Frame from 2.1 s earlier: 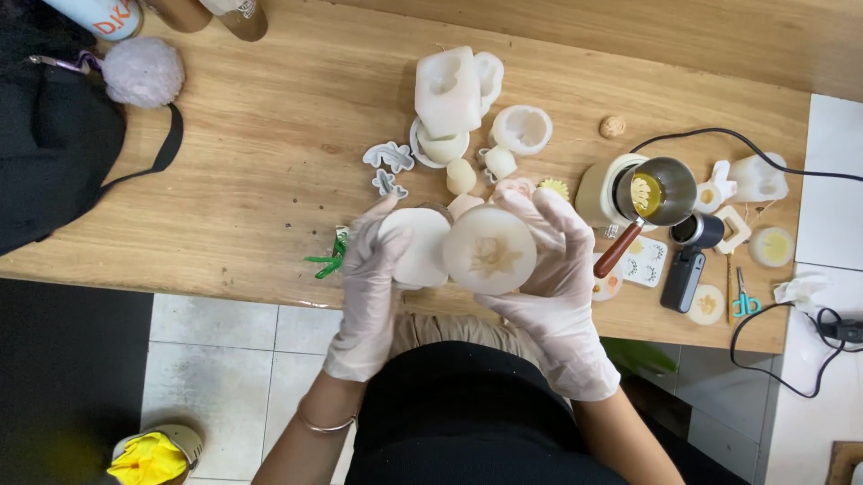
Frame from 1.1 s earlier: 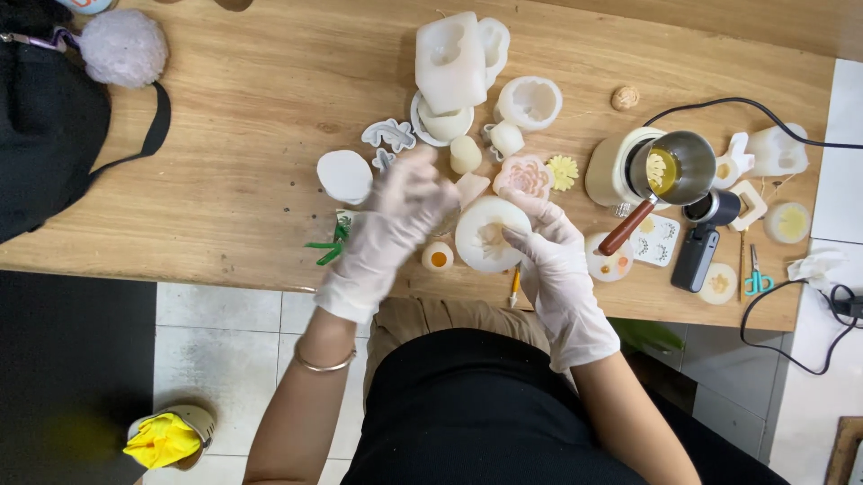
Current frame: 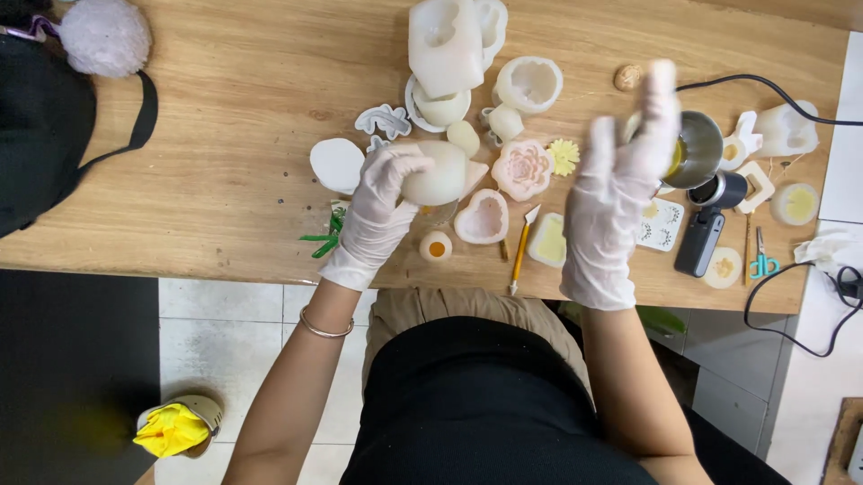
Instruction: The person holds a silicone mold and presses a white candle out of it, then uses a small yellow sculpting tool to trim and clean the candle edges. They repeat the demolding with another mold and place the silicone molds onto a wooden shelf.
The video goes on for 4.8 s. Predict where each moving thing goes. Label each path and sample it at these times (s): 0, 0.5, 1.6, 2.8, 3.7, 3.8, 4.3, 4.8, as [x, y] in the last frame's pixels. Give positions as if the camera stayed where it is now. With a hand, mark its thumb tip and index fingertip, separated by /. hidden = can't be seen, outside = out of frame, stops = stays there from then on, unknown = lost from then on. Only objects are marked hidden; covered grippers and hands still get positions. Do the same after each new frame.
round translucent white silicone mold: [434, 174] [424, 193] [428, 187] [452, 165] [459, 187] [451, 183] [467, 190] [486, 187]
yellow sculpting tool with white tips: [520, 252] [520, 252] [570, 253] [506, 200] [536, 201] [540, 194] [546, 216] [554, 201]
left hand: [421, 195]/[427, 163] [417, 194]/[406, 179] [430, 168]/[425, 160] [457, 174]/[411, 127] [423, 151]/[454, 154] [415, 148]/[445, 150] [430, 168]/[445, 170] [488, 177]/[478, 147]
right hand: [562, 135]/[605, 84] [503, 171]/[505, 122] [558, 274]/[579, 226] [469, 188]/[489, 157] [484, 183]/[483, 170] [487, 181]/[495, 168] [498, 176]/[485, 157] [517, 172]/[521, 161]

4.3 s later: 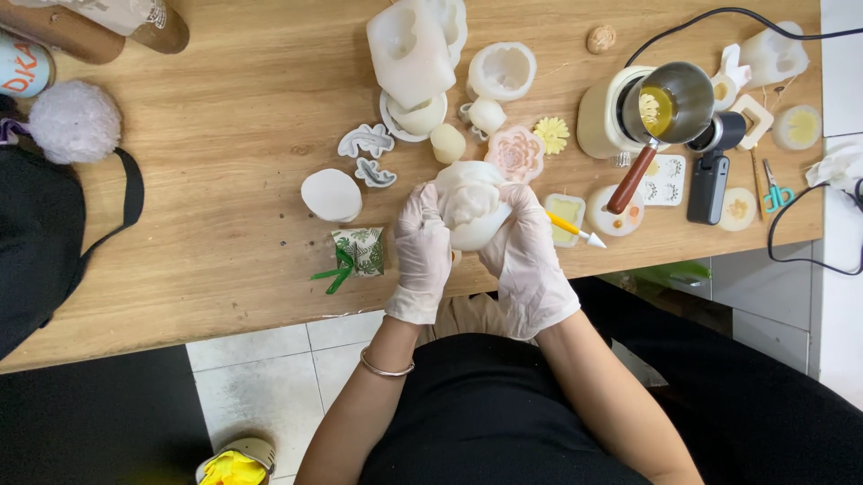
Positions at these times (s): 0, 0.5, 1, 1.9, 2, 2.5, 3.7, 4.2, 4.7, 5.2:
round translucent white silicone mold: [471, 205] [490, 203] [469, 218] [464, 220] [461, 222] [439, 231] [431, 222] [449, 217] [458, 194] [467, 207]
yellow sculpting tool with white tips: [557, 221] [563, 208] [550, 214] [546, 205] [536, 205] [514, 204] [522, 210] [522, 220] [500, 224] [544, 222]
left hand: [429, 189]/[443, 186] [490, 194]/[475, 165] [437, 181]/[449, 168] [427, 201]/[431, 176] [432, 206]/[432, 178] [418, 217]/[421, 190] [404, 179]/[412, 200] [428, 183]/[425, 191] [480, 191]/[454, 172] [415, 166]/[449, 168]
right hand: [499, 188]/[482, 169] [518, 183]/[520, 170] [498, 197]/[519, 189] [488, 192]/[489, 174] [482, 197]/[482, 180] [456, 209]/[458, 186] [470, 200]/[482, 192] [488, 198]/[490, 201] [464, 215]/[487, 185] [500, 193]/[487, 186]

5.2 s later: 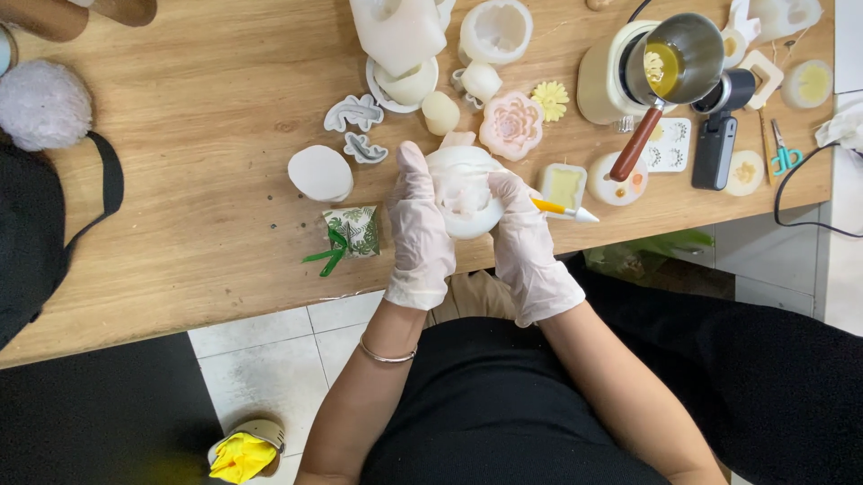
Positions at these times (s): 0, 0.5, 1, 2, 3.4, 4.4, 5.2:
round translucent white silicone mold: [464, 191] [479, 209] [468, 220] [485, 193] [451, 218] [459, 166] [475, 181]
yellow sculpting tool with white tips: [545, 205] [551, 206] [527, 200] [547, 170] [513, 227] [496, 196] [548, 160]
left hand: [409, 151]/[445, 151] [442, 180]/[457, 178] [459, 205]/[505, 182] [469, 203]/[500, 166] [463, 214]/[451, 193] [420, 143]/[439, 151] [426, 128]/[459, 137]
right hand: [498, 175]/[485, 169] [500, 180]/[478, 175] [489, 182]/[460, 180] [504, 160]/[470, 153] [462, 219]/[450, 199] [475, 178]/[484, 151] [497, 159]/[479, 148]

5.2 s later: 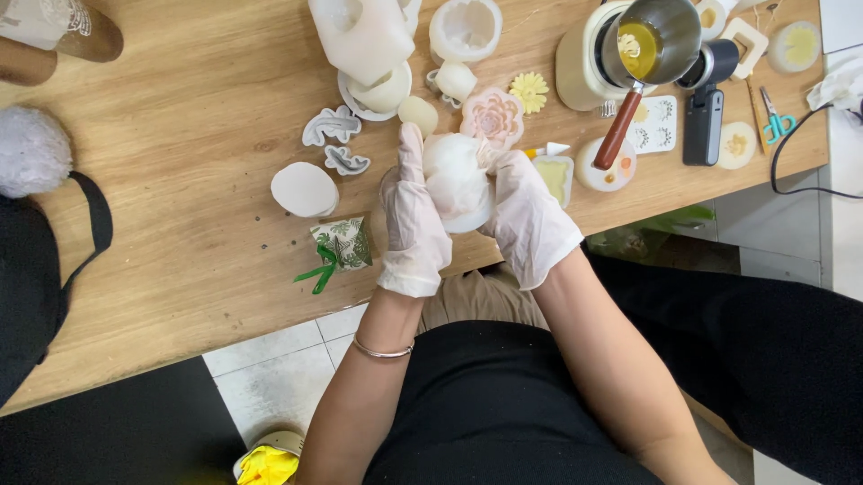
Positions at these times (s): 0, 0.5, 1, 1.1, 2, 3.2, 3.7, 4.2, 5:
round translucent white silicone mold: [457, 182] [457, 176] [440, 175] [440, 179] [457, 203] [420, 176] [424, 182] [443, 180] [454, 209]
yellow sculpting tool with white tips: [530, 154] [524, 158] [505, 154] [503, 159] [508, 191] [470, 185] [485, 182] [515, 185] [494, 195]
left hand: [399, 136]/[436, 139] [403, 140]/[438, 147] [374, 141]/[401, 190] [380, 133]/[406, 181] [419, 138]/[452, 143] [374, 169]/[402, 152] [356, 155]/[388, 155] [375, 144]/[409, 162] [410, 150]/[469, 153]
right hand: [479, 158]/[459, 148] [497, 133]/[485, 136] [477, 135]/[466, 133] [473, 146]/[467, 149] [464, 182]/[458, 171] [442, 160]/[444, 145] [458, 155]/[445, 156] [485, 148]/[456, 148] [462, 195]/[436, 186]

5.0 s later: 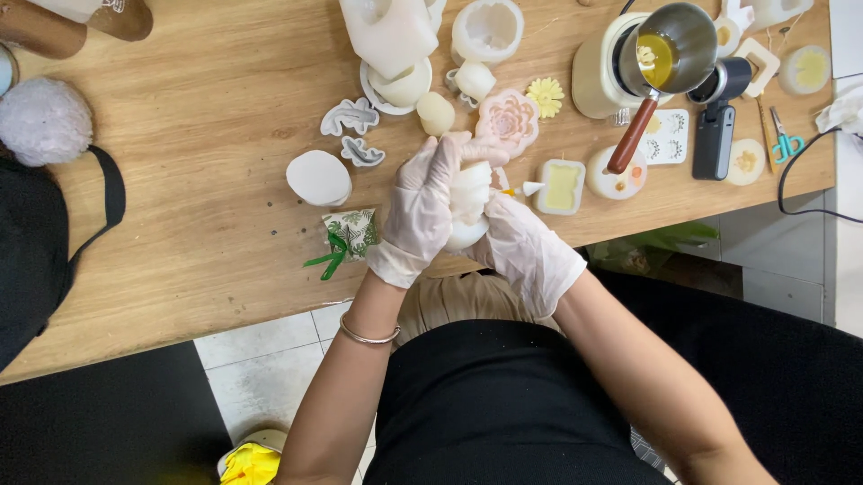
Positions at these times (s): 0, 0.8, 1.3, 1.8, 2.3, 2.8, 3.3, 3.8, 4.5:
round translucent white silicone mold: [468, 202] [431, 208] [370, 201] [415, 202] stops
yellow sculpting tool with white tips: [507, 193] [494, 201] [555, 211] [511, 241] [501, 229] [495, 230] [477, 248] [489, 228] [486, 235]
left hand: [432, 138]/[488, 147] [388, 155]/[436, 178] [313, 143]/[362, 163] [378, 149]/[418, 175] [389, 146]/[428, 173] [383, 144]/[423, 171] [382, 150]/[421, 174] [383, 148]/[421, 172] [372, 146]/[417, 171]
right hand: [476, 190]/[450, 180] [448, 183]/[422, 169] [541, 179]/[506, 177] [475, 231]/[474, 227] [466, 222]/[464, 220] [465, 220]/[462, 219] [444, 233]/[450, 223] [458, 219]/[459, 219] [453, 219]/[463, 211]

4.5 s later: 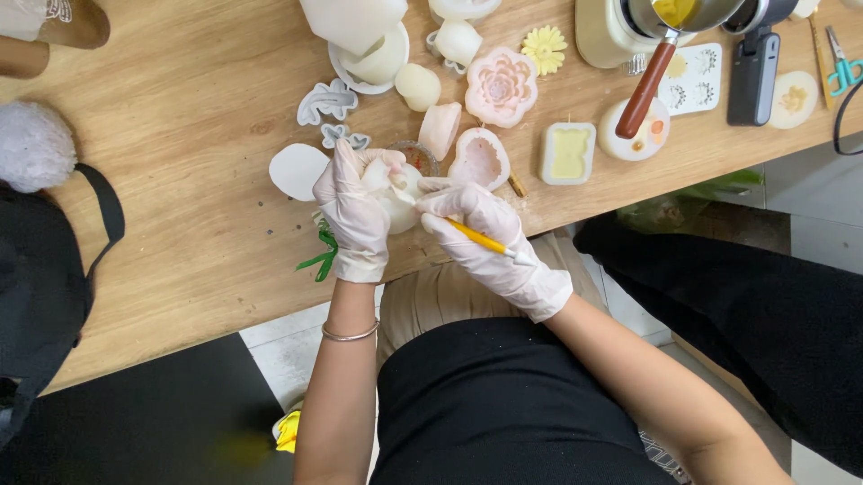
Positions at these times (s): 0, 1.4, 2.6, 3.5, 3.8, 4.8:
round translucent white silicone mold: [395, 193] [414, 175] [420, 181] [431, 180] [421, 178] [443, 217]
yellow sculpting tool with white tips: [467, 232] [496, 159] [472, 150] [457, 146] [439, 160] [560, 279]
left hand: [334, 145]/[391, 164] [449, 211]/[455, 199] [380, 161]/[400, 144] [386, 159]/[411, 152] [384, 158]/[411, 149] [445, 226]/[433, 185]
right hand: [429, 217]/[438, 209] [448, 160]/[453, 156] [444, 174]/[435, 143] [415, 138]/[439, 132] [408, 142]/[431, 129] [473, 291]/[515, 269]

